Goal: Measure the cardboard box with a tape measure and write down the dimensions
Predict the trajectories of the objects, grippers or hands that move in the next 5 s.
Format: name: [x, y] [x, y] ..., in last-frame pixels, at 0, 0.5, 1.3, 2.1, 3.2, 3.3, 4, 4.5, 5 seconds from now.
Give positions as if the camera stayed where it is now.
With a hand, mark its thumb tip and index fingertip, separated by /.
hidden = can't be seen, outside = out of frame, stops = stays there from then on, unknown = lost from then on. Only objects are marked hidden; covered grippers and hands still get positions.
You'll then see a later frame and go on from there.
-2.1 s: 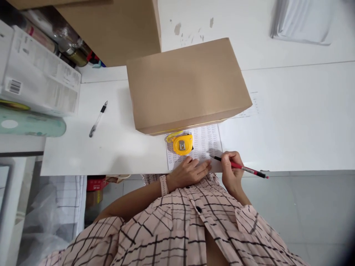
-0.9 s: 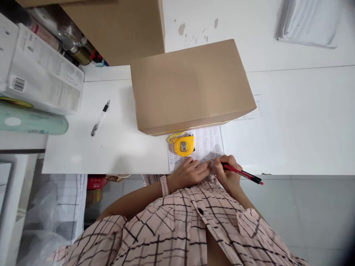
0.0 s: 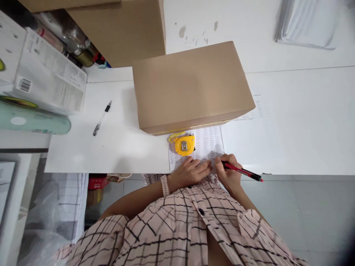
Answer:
yellow tape measure: [185, 145] [185, 145] [185, 145] [185, 145] [185, 145] [185, 145] [189, 148] [187, 161] [87, 99]
red and black pen: [239, 169] [246, 168] [240, 169] [240, 169] [255, 164] [251, 159] [228, 136] stops
left hand: [204, 172]/[210, 167] [204, 172]/[210, 167] [204, 172]/[209, 167] [204, 172]/[210, 167] [205, 171]/[210, 167] [207, 173]/[209, 168] [194, 154]/[194, 139] [196, 175]/[194, 150] [82, 89]/[83, 74]
right hand: [216, 158]/[221, 165] [219, 158]/[223, 164] [217, 157]/[222, 163] [217, 158]/[222, 164] [241, 149]/[241, 144] unknown

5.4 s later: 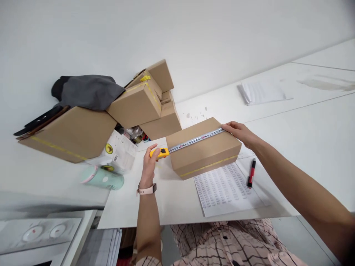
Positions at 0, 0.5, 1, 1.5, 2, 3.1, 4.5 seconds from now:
brown cardboard box with yellow tape: [204, 149] [204, 149] [204, 149] [204, 149] [204, 149] [212, 151] [213, 153]
yellow tape measure: [160, 153] [161, 155] [233, 188] [234, 184] [181, 195] [230, 212] [220, 209]
left hand: [158, 148]/[157, 145] [161, 151]/[158, 147] [239, 195]/[230, 176] [236, 183]/[233, 173] [190, 200]/[176, 179] [246, 234]/[229, 198] [237, 234]/[217, 183]
right hand: [220, 126]/[224, 130] [221, 125]/[229, 130] [191, 122]/[197, 124] [191, 127]/[199, 130] [238, 120]/[229, 124] [230, 124]/[214, 119] [234, 124]/[220, 113]

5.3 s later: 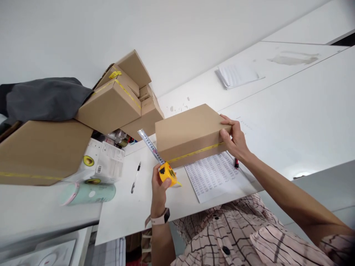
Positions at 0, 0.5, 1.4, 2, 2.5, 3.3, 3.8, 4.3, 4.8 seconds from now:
yellow tape measure: [168, 174] [203, 205] [179, 132] stops
red and black pen: [236, 162] [238, 158] [241, 154] [269, 172] [258, 179] [269, 176] stops
left hand: [170, 177]/[163, 164] [209, 219]/[202, 188] [185, 138]/[177, 126] [253, 202]/[247, 188] [242, 196]/[249, 184] [242, 195]/[245, 184] stops
right hand: [220, 130]/[220, 122] [242, 149]/[229, 140] [235, 151]/[235, 147] [261, 160]/[250, 163] [238, 173]/[241, 171] [242, 173]/[252, 178] stops

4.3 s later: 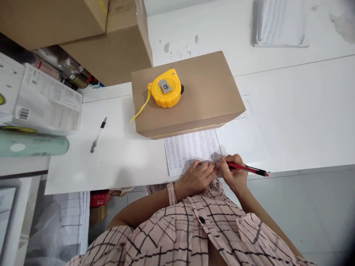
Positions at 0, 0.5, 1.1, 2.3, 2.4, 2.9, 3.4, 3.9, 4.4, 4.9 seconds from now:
red and black pen: [243, 168] [246, 168] [245, 168] [245, 168] [246, 168] [245, 167] [246, 168] [247, 168] [244, 159] [223, 136]
left hand: [211, 176]/[217, 167] [211, 176]/[218, 167] [211, 176]/[219, 167] [211, 176]/[218, 167] [211, 176]/[218, 167] [211, 177]/[218, 168] [211, 176]/[218, 168] [210, 176]/[218, 168] [212, 176]/[218, 168] [171, 105]/[148, 70]
right hand: [220, 159]/[226, 165] [221, 158]/[227, 165] [220, 158]/[226, 165] [221, 158]/[227, 166] [222, 158]/[228, 166] [222, 158]/[228, 166] [223, 158]/[229, 165] [223, 157]/[230, 166] [237, 147]/[233, 139] [244, 138]/[237, 126]

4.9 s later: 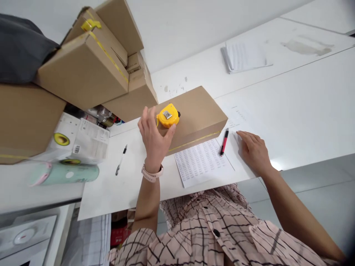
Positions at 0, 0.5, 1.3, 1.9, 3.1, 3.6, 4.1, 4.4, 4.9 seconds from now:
brown cardboard box with yellow tape: [190, 120] [190, 120] [190, 120] [190, 120] [190, 120] [190, 120] [190, 120] [181, 125] [182, 123]
yellow tape measure: [169, 116] [190, 137] [128, 135] [142, 128] [203, 157] [211, 157] [163, 168] [157, 157] [147, 146]
left hand: [174, 125]/[157, 108] [196, 144]/[186, 127] [114, 134]/[118, 130] [127, 126]/[132, 125] [196, 167]/[201, 155] [211, 165]/[211, 153] [164, 179]/[153, 158] [157, 164]/[149, 149] [144, 157]/[136, 136]
right hand: [244, 142]/[235, 133] [246, 142]/[239, 137] [214, 88]/[222, 94] [205, 98]/[207, 102] [175, 93]/[181, 99] [173, 95]/[180, 102] [231, 94]/[219, 98] [215, 112]/[209, 104] [203, 85]/[201, 90]

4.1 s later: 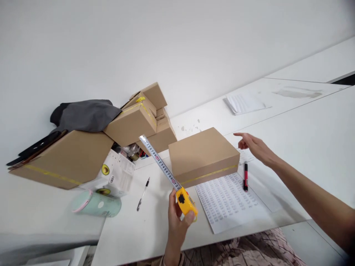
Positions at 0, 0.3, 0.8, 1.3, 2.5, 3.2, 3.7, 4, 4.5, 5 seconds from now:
yellow tape measure: [186, 203] [180, 190] [172, 177] [240, 214] [237, 187] [228, 205] [177, 200] [203, 225] [224, 226] [194, 177]
left hand: [193, 208]/[179, 188] [185, 192]/[175, 179] [178, 182]/[168, 165] [253, 235]/[234, 200] [249, 200]/[231, 176] [239, 221]/[214, 184] [182, 205]/[165, 189] [210, 239]/[195, 205] [234, 252]/[214, 204] [201, 189]/[186, 168]
right hand: [241, 132]/[232, 135] [231, 146]/[224, 140] [217, 127]/[216, 130] [217, 128]/[205, 125] [220, 131]/[206, 132] [220, 131]/[208, 131] [231, 156]/[220, 155] [245, 167]/[234, 152] [246, 202]/[235, 195] [247, 171]/[250, 168]

